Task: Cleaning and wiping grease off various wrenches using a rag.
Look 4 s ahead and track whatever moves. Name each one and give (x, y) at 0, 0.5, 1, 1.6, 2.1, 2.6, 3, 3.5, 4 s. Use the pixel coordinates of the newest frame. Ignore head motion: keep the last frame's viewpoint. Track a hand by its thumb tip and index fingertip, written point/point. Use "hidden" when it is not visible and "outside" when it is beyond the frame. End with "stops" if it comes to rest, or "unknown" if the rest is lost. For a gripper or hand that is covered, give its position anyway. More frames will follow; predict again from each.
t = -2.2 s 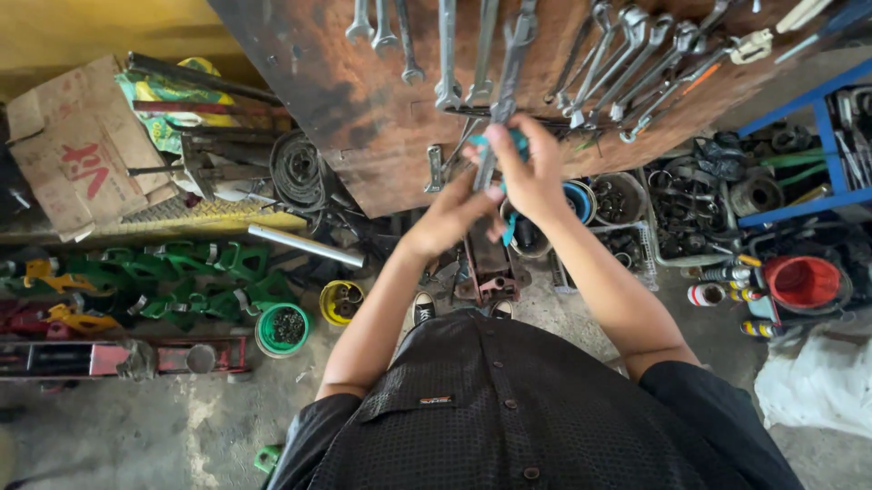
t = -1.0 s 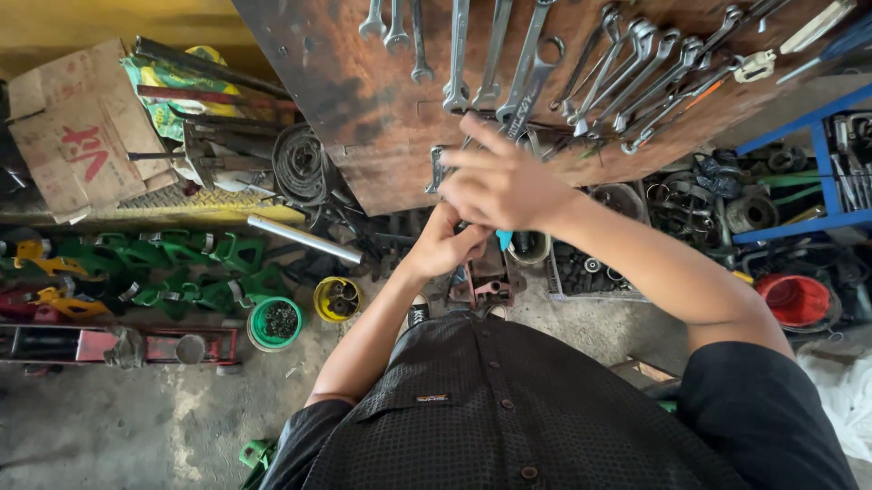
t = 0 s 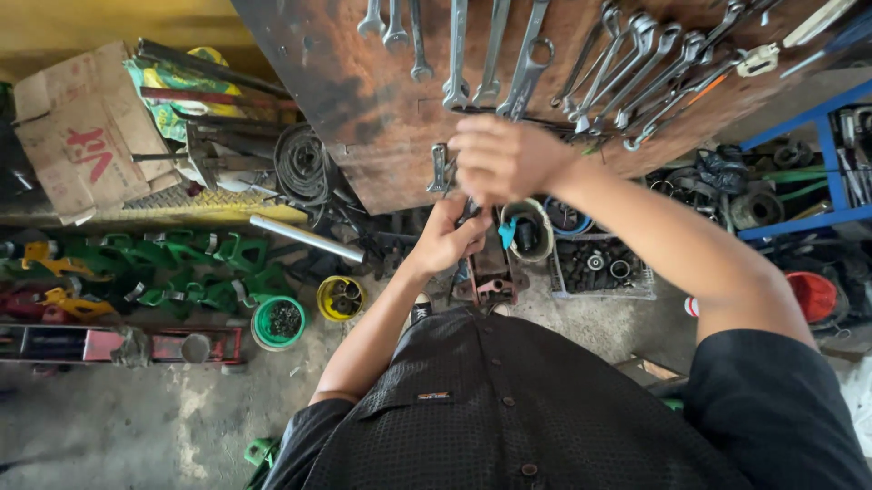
large steel combination wrench: (499, 147) (492, 156) (494, 154) (501, 144) (494, 160) (495, 149) (491, 149) (499, 152) (480, 149)
teal rag: (503, 106) (493, 127) (496, 118) (493, 128) (492, 136) (498, 113) (465, 194) (507, 101) (461, 183)
left hand: (487, 220)/(485, 224) (483, 220)/(483, 221) (489, 224)/(486, 228) (489, 225)/(485, 226) (486, 230)/(484, 230) (484, 231)/(481, 231) (479, 227)/(477, 230) (482, 238)/(480, 235) (473, 228)/(474, 226)
right hand: (455, 193)/(467, 177) (493, 112)/(491, 110) (493, 122)/(515, 117) (463, 207)/(468, 184) (493, 129)/(495, 127) (497, 121)/(505, 108) (466, 190)/(468, 185) (510, 100)/(511, 94) (461, 189)/(461, 174)

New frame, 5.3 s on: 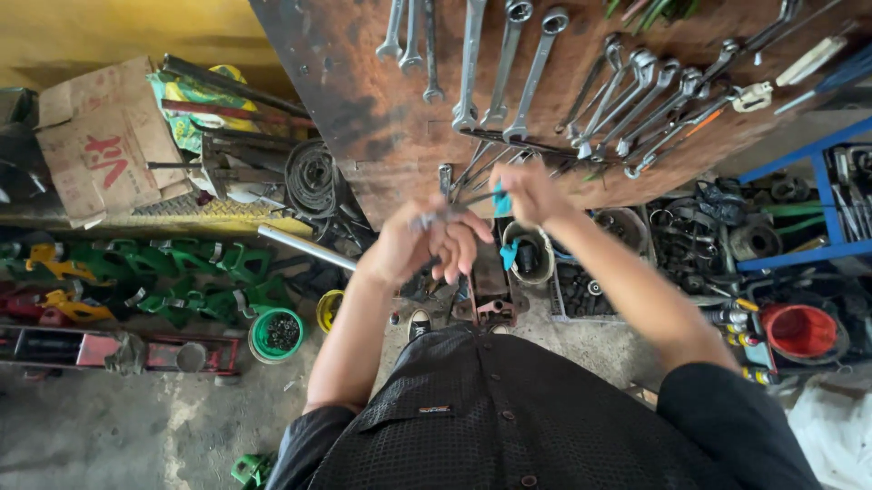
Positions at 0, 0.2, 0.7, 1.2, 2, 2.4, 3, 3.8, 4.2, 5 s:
large steel combination wrench: (456, 208) (473, 209) (498, 216) (480, 220) (500, 243) (501, 235) (513, 249) (517, 256) (516, 249) (480, 284)
teal rag: (501, 200) (483, 253) (508, 259) (488, 275) (512, 232) (478, 256) (540, 216) (528, 236) hidden hidden
left hand: (438, 194)/(478, 239) (435, 165)/(486, 236) (493, 245)/(500, 248) (487, 235)/(506, 241) (487, 270)/(483, 287) (489, 280)/(483, 294) (507, 298)/(498, 295) (510, 303)/(500, 297) (511, 295)/(511, 287) (494, 265)/(492, 295)
right hand: (507, 179)/(500, 192) (484, 239)/(470, 250) (491, 243)/(482, 255) (496, 258)/(503, 262) (507, 237)/(496, 217) (487, 263)/(477, 255) (531, 217)/(526, 216) (537, 226)/(536, 233) (492, 262)/(490, 263) (483, 260)/(488, 262)

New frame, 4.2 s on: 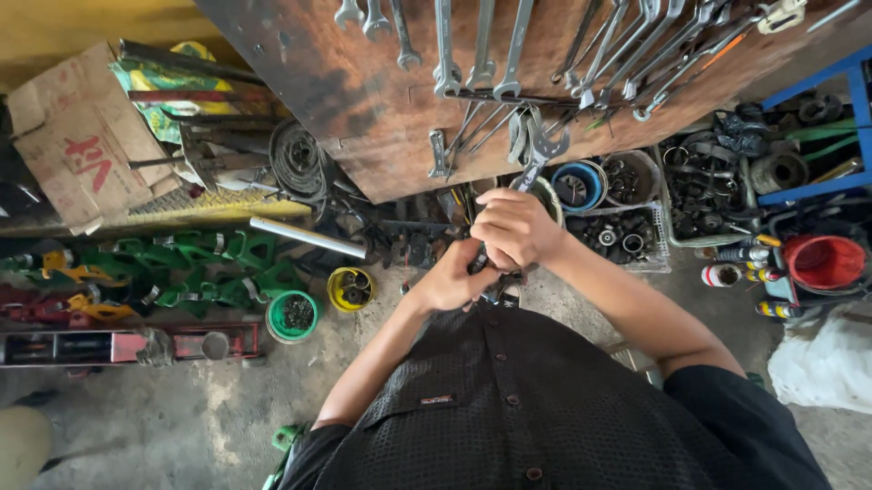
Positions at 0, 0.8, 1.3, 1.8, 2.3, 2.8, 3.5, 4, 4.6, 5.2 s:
large steel combination wrench: (507, 215) (475, 253) (505, 193) (507, 196) (478, 197) (486, 184) (507, 190) (516, 193) (499, 197) (475, 207)
teal rag: hidden hidden (524, 168) (548, 140) (545, 142) (545, 123) (568, 128) (577, 132) (569, 139) (539, 151)
left hand: (505, 264)/(505, 256) (488, 232)/(489, 263) (505, 230)/(497, 253) (486, 240)/(476, 265) (460, 237)/(444, 251) (475, 230)/(461, 255) (492, 239)/(481, 263) (496, 248)/(491, 279) (479, 245)/(471, 272) (448, 259)/(439, 292)
right hand: (483, 232)/(481, 232) (476, 228)/(483, 229) (526, 113)/(508, 145) (558, 76)/(535, 109) (543, 109)/(538, 123) (561, 114)/(542, 102) (565, 131)/(573, 115) (565, 142)/(582, 125) (568, 143)/(561, 132) (544, 143)/(552, 146)

